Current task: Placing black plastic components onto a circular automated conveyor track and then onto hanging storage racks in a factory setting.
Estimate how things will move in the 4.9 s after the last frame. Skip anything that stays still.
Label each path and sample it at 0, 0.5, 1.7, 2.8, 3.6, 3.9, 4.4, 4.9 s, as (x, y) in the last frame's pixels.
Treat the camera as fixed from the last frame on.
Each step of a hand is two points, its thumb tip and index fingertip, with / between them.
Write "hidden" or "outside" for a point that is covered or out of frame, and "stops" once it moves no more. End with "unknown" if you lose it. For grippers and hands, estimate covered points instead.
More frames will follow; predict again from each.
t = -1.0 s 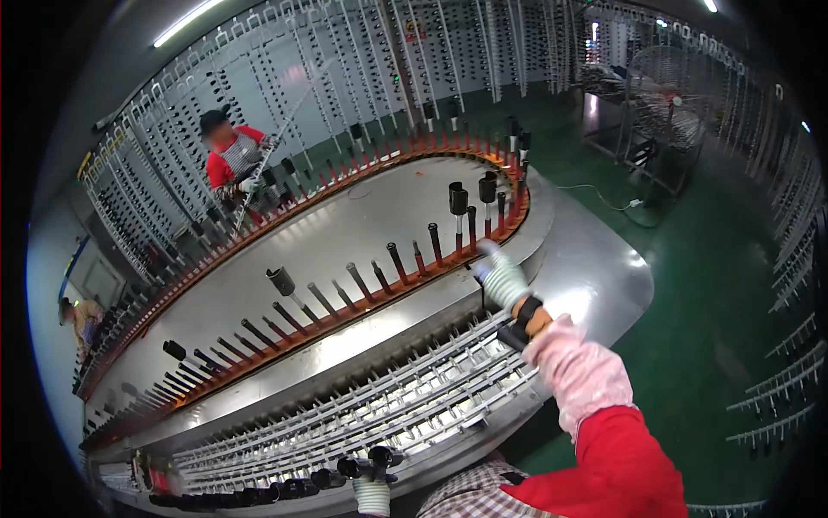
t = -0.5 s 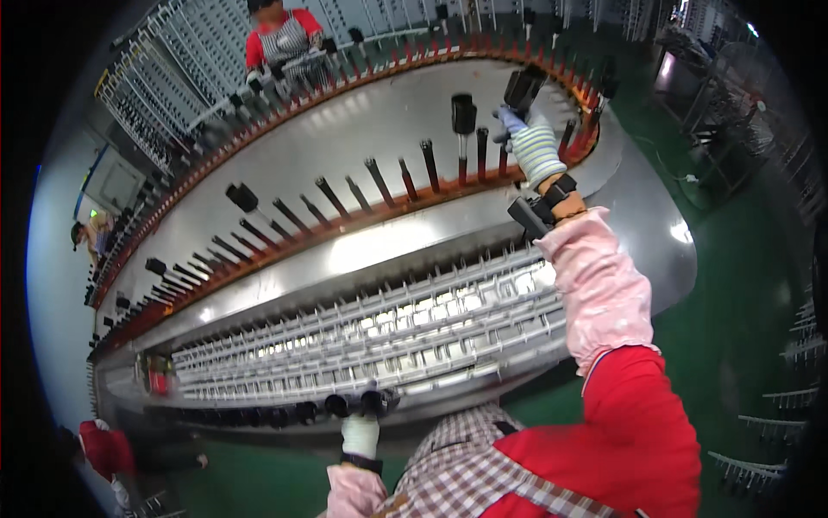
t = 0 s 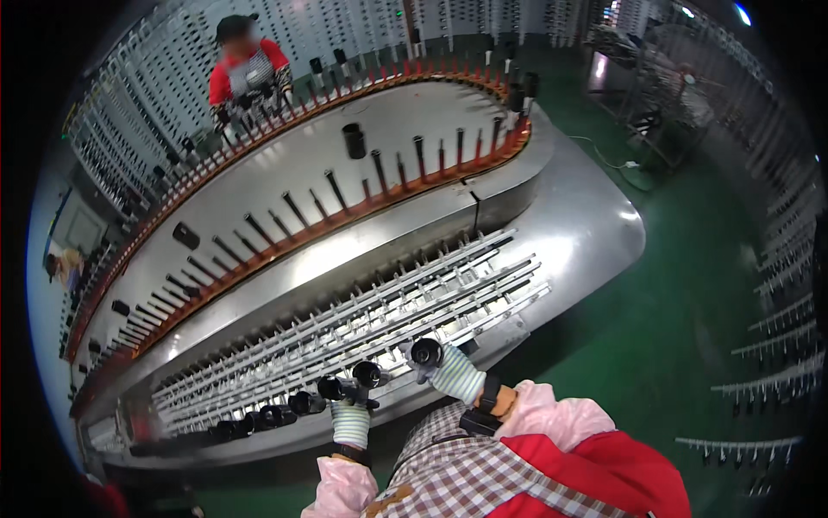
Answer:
black plastic cup component: (426, 352) (424, 336) (454, 309) (478, 318) (496, 245) (549, 196) (560, 158) (599, 158)
black plastic cup component: hidden (517, 105) (518, 262) (507, 298) (516, 225) (562, 184) (576, 143) (608, 161)
black plastic cup component: hidden hidden hidden (515, 120) (531, 214) (569, 184) (585, 142) (609, 169)
long white pegged rack: (323, 404) (335, 386) (382, 348) (417, 346) (454, 278) (497, 242) (510, 206) (582, 157)
left hand: (364, 385)/(359, 385) (378, 368)/(373, 371) (408, 334)/(402, 330) (437, 346)/(433, 342) (476, 277)/(472, 267) (522, 230)/(516, 234) (445, 238)/(440, 237) (511, 118)/(505, 115)
right hand: (416, 364)/(412, 354) (429, 353)/(419, 338) (491, 283)/(485, 273) (499, 135)/(499, 132) (534, 219)/(530, 214) (567, 199)/(563, 194) (577, 159)/(578, 152) (582, 191)/(581, 189)

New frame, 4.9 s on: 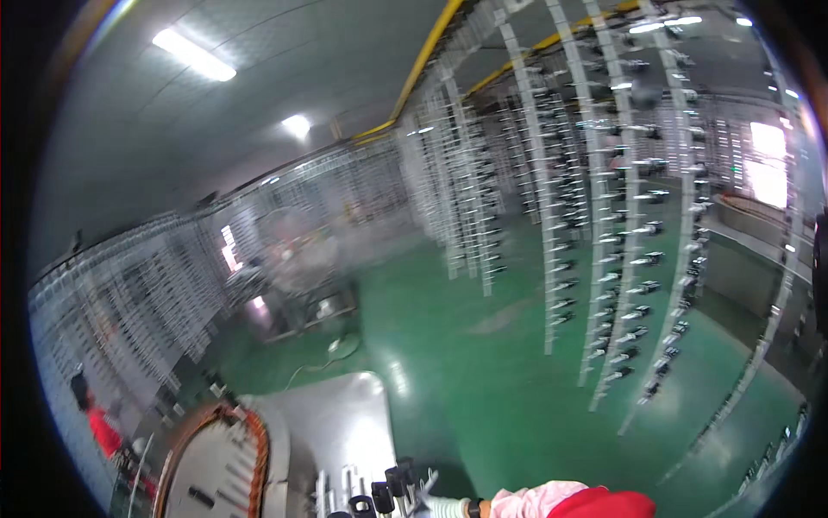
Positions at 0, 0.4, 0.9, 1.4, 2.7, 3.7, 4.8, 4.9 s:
black plastic cup component: (382, 497) (214, 148) (712, 62) (729, 48) hidden hidden hidden hidden
black plastic cup component: (395, 482) (210, 88) (701, 36) (726, 28) hidden hidden hidden hidden
black plastic cup component: (406, 471) (201, 47) (695, 11) hidden hidden hidden hidden hidden
long white pegged rack: (362, 508) (183, 374) (675, 273) (717, 210) hidden hidden hidden hidden
right hand: (417, 510)/(412, 506) (567, 475)/(565, 464) (675, 410)/(676, 398) (707, 410)/(707, 396) unknown

